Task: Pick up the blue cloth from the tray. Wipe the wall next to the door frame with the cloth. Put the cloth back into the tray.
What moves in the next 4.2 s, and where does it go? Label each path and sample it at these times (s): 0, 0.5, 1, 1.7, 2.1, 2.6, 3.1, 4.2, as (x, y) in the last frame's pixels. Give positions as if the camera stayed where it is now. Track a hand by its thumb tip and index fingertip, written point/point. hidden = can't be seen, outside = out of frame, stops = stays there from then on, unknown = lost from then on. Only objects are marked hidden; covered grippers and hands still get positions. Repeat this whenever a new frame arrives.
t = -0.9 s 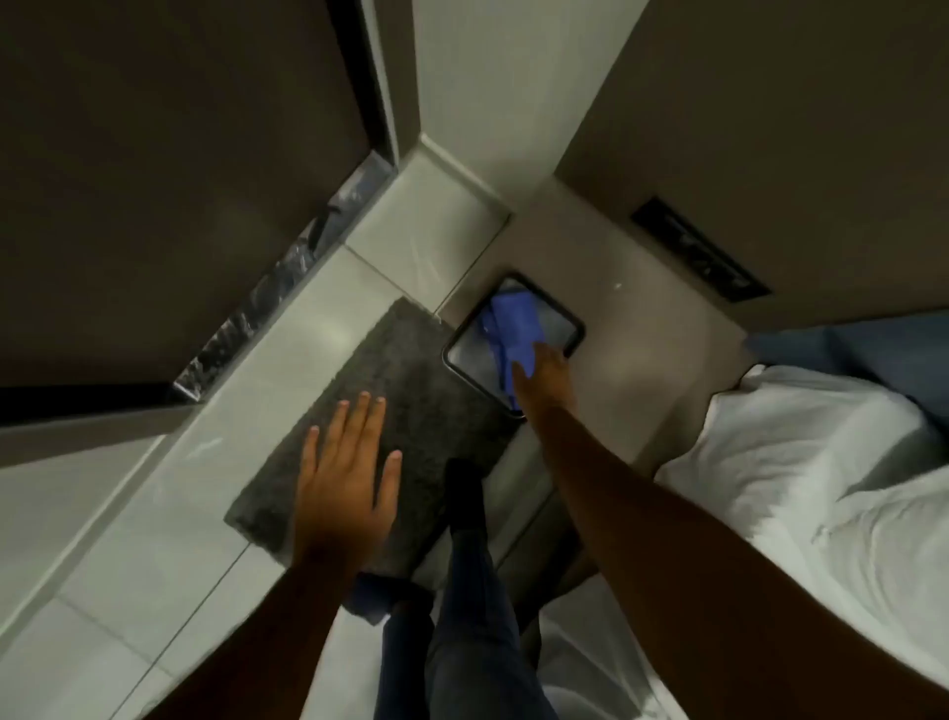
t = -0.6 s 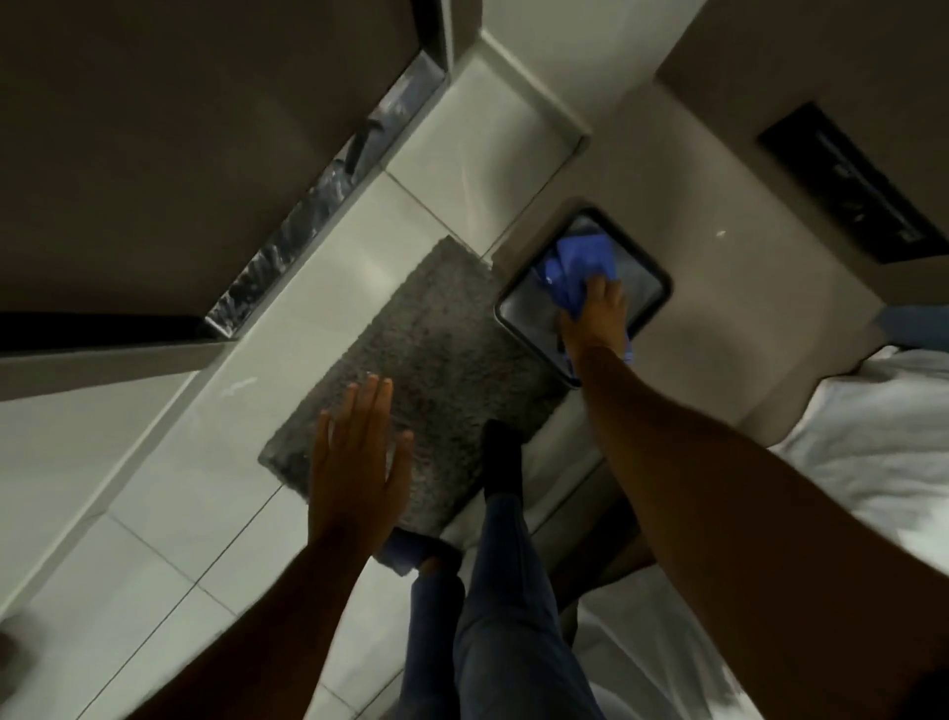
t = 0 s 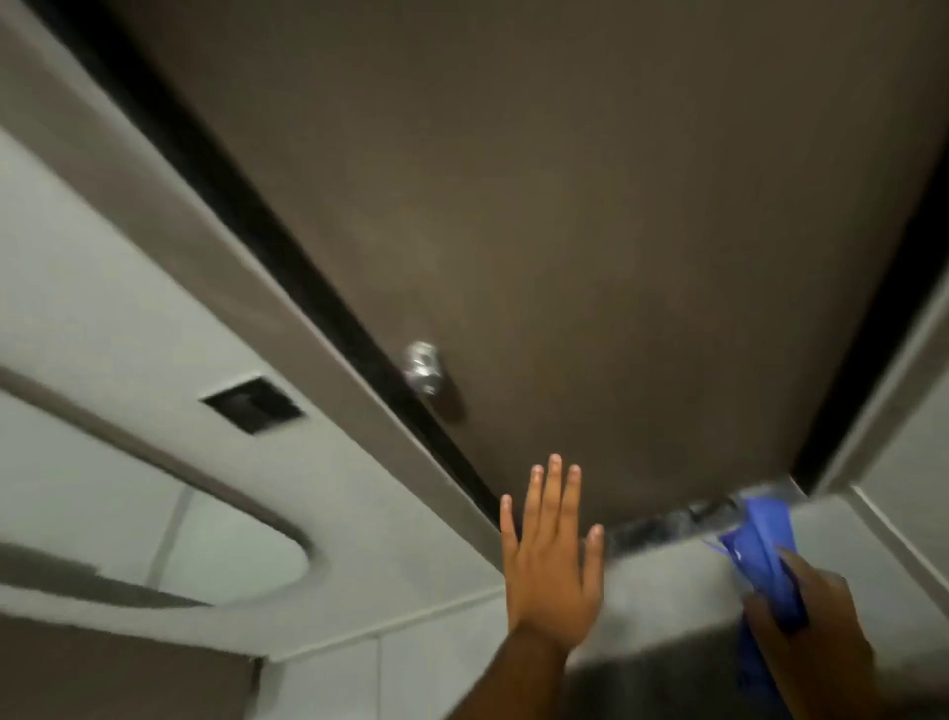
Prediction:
blue cloth: (765, 564) (221, 298) (270, 322) outside hidden outside (217, 254) (646, 564)
left hand: (570, 514)/(543, 456) (2, 225)/outside (5, 158)/outside outside outside outside outside (335, 382)/(295, 323)
right hand: (732, 586)/(734, 537) (230, 338)/(203, 281) (243, 356)/(245, 322) outside unknown

